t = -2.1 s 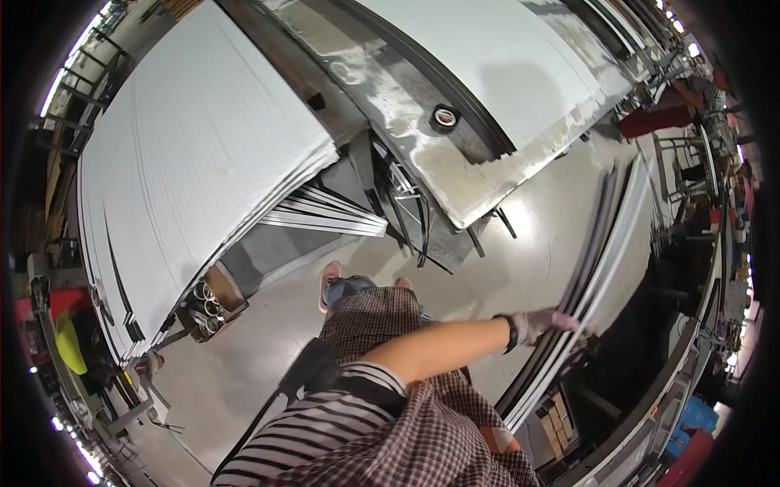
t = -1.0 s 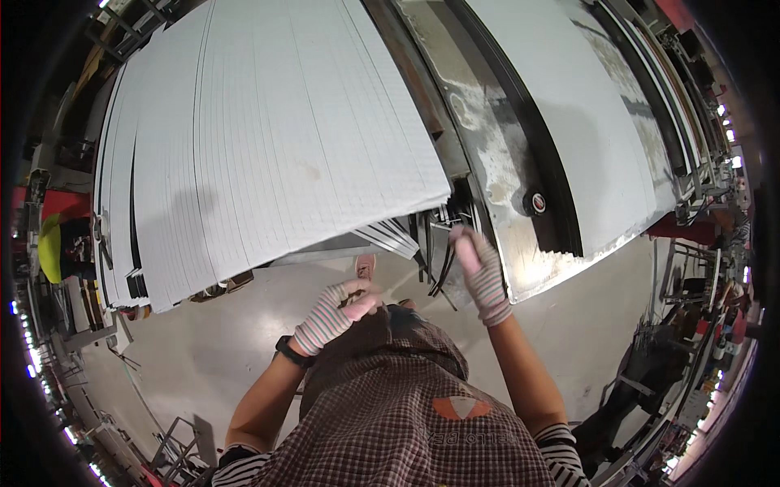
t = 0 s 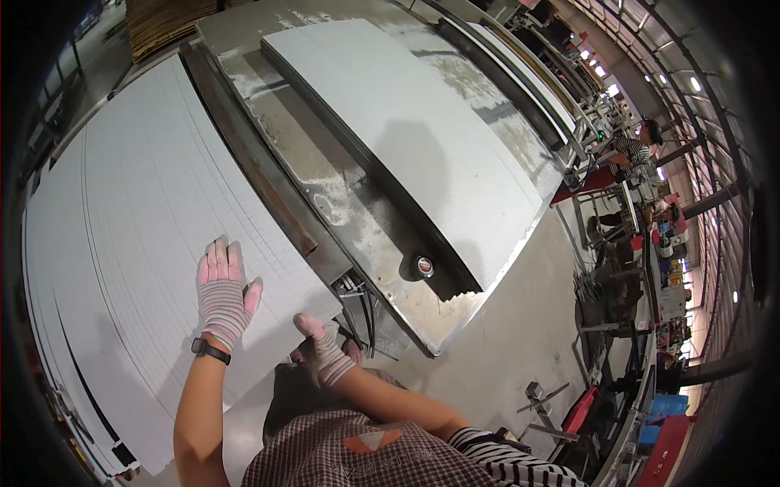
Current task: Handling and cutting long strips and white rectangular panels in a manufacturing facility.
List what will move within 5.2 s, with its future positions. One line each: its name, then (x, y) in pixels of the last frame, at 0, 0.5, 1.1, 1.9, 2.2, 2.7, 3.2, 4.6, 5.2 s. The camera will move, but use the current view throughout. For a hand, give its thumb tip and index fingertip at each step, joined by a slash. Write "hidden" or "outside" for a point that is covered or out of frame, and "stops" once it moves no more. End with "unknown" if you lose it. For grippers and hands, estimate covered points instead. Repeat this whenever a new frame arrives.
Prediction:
left hand: (254, 287)/(232, 245) (253, 288)/(231, 246) (256, 285)/(232, 245) (265, 303)/(239, 262) (299, 339)/(271, 305) (385, 414)/(367, 398) (453, 464)/(448, 460) (466, 478)/(469, 473) (461, 476)/(458, 474)
right hand: (304, 318)/(300, 307) (302, 323)/(300, 309) (307, 320)/(297, 310) (312, 337)/(302, 333) (341, 368)/(329, 356) (414, 425)/(399, 412) (460, 461)/(448, 454) (491, 478)/(477, 477) (512, 447)/(507, 451)

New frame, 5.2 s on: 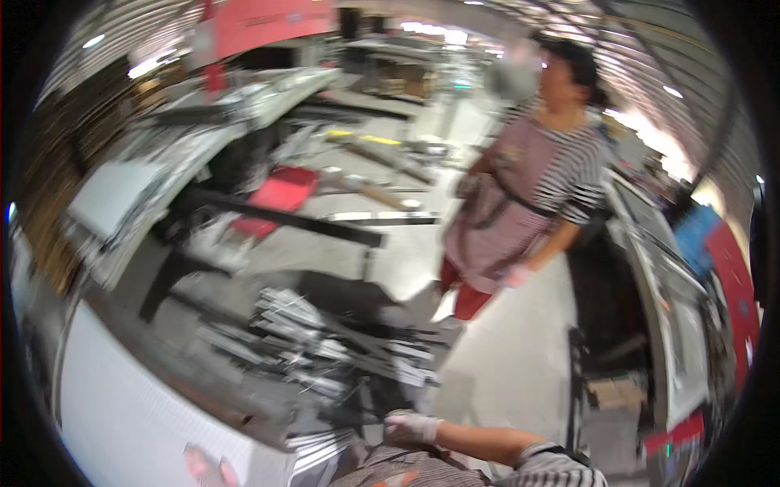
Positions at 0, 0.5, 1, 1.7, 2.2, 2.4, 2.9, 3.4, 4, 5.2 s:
long metal bar: (205, 112) (205, 112) (205, 112) (205, 112) (270, 86) (265, 82) (264, 82) (265, 77) (262, 80) (321, 109)
left hand: (216, 460)/(195, 449) (188, 449)/(189, 448) (339, 357)/(311, 341) (297, 303)/(278, 297) (268, 262)/(250, 273) (260, 257)/(244, 268) (259, 257)/(245, 267) (261, 259)/(249, 267) (265, 272)/(256, 278) (477, 418)/(460, 412)
right hand: (387, 422)/(387, 431) (397, 334)/(394, 342) (389, 268)/(387, 274) (339, 176)/(339, 179) (333, 126)/(347, 137) (328, 127)/(336, 132) (332, 143)/(334, 146) (330, 144)/(333, 145) (327, 139)/(336, 139) (447, 416)/(438, 414)

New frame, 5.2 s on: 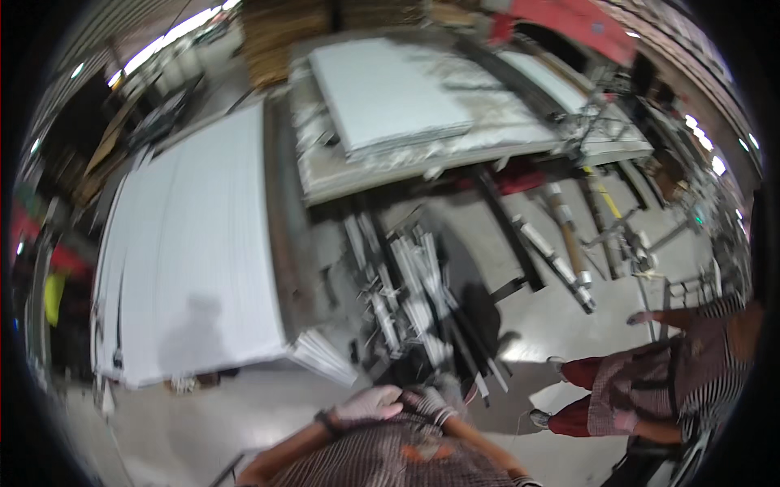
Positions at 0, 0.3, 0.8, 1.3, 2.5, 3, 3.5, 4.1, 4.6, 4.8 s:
narrow stack of white strips: hidden (262, 326) (262, 326) (303, 361) (300, 379) (298, 377) (314, 363) (330, 350) (332, 362) (331, 361)
left hand: (403, 409)/(406, 396) (371, 454)/(377, 445) (283, 419)/(254, 396) (313, 384)/(294, 357) (310, 375)/(286, 343) (296, 408)/(275, 379) (346, 457)/(341, 435) (379, 457)/(350, 436) (358, 452)/(346, 429) (363, 454)/(362, 440)
right hand: (403, 396)/(404, 390) (396, 430)/(394, 422) (326, 447)/(319, 422) (340, 437)/(332, 416) (352, 460)/(349, 456) (355, 470)/(353, 458) (390, 387)/(387, 379) (393, 425)/(387, 417) (369, 424)/(369, 416) (399, 411)/(413, 399)

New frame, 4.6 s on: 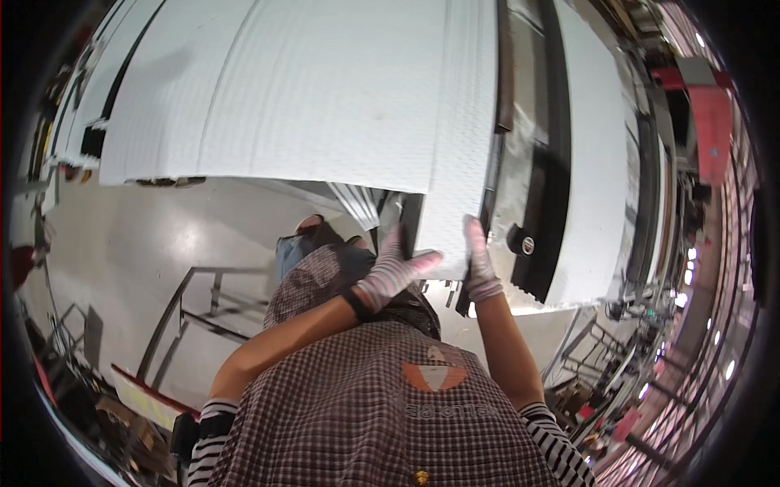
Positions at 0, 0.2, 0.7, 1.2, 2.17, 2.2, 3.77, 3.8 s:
black tape measure: (522, 242) (522, 242) (583, 250) (602, 235) stops
narrow stack of white strips: (466, 128) (460, 127) (463, 106) (462, 80) (470, 103) (470, 107) hidden hidden
left hand: (438, 252)/(409, 220) (434, 259)/(420, 242) (430, 234)/(423, 222) (433, 177)/(413, 174) (246, 292)/(257, 284) (216, 293)/(227, 286) (92, 232)/(92, 212) (91, 233)/(90, 214)
right hand: (476, 220)/(449, 214) (495, 225)/(507, 220) (528, 245)/(554, 233) (572, 226)/(596, 219) (482, 265)/(461, 242) (484, 268)/(463, 247) (96, 337)/(89, 325) (87, 324)/(80, 310)

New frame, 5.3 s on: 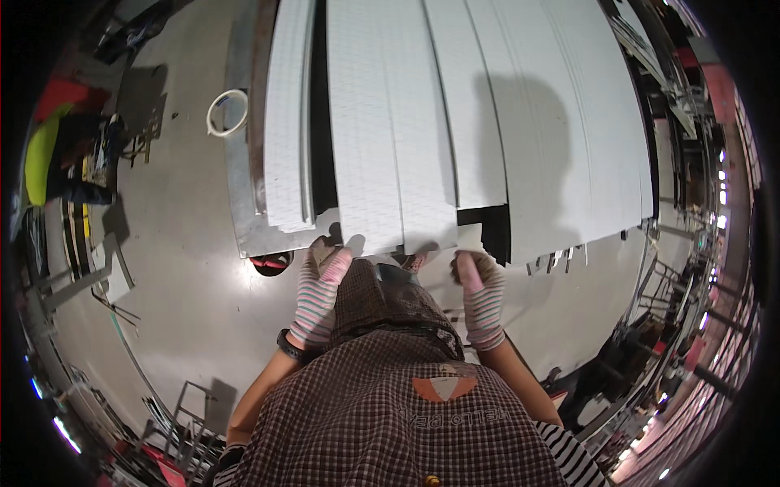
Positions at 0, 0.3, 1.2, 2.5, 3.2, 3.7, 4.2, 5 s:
wide stack of white strips: (384, 116) (382, 117) (377, 114) (336, 116) stops
bundle of long white strips: (518, 116) (518, 116) (477, 112) (481, 154) (452, 136) (468, 152) (515, 159) (602, 219)
left hand: (342, 246)/(330, 235) (368, 236)/(353, 220) (362, 165)/(359, 168) (435, 278)/(411, 202) (409, 102)/(378, 47) (432, 182)/(449, 143) (508, 71)/(498, 89) (469, 312)/(423, 313)
right hand: (462, 257)/(455, 256) (489, 194)/(522, 176) (508, 177)/(482, 177) (484, 316)/(540, 282) (416, 278)/(468, 244) (460, 301)/(511, 263) (481, 413)/(552, 377) (578, 451)/(599, 391)

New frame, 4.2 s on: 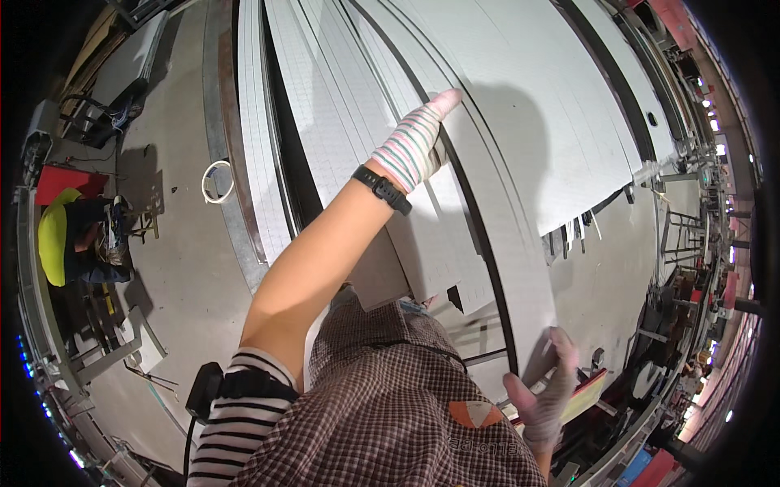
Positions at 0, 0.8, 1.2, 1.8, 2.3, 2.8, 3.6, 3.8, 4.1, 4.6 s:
bundle of long white strips: (481, 158) (567, 187) (394, 186) (419, 204) (421, 192) (424, 204) (482, 344) (499, 399) (561, 387) (636, 276)
left hand: (453, 90)/(453, 104) (470, 290)/(437, 305) (359, 111)/(366, 100) (338, 184)/(300, 145) (359, 212)/(333, 161) (444, 318)/(438, 311) (453, 315)/(459, 309) (472, 370)/(479, 369) (550, 383)/(562, 387) (645, 236)/(656, 230)
right hand: (505, 377)/(558, 330) (597, 387)/(607, 333) (406, 389)/(450, 351) (337, 347)/(371, 301) (443, 321)/(454, 309) (469, 297)/(464, 285) outside/(526, 474) outside outside (561, 443)/(575, 432)

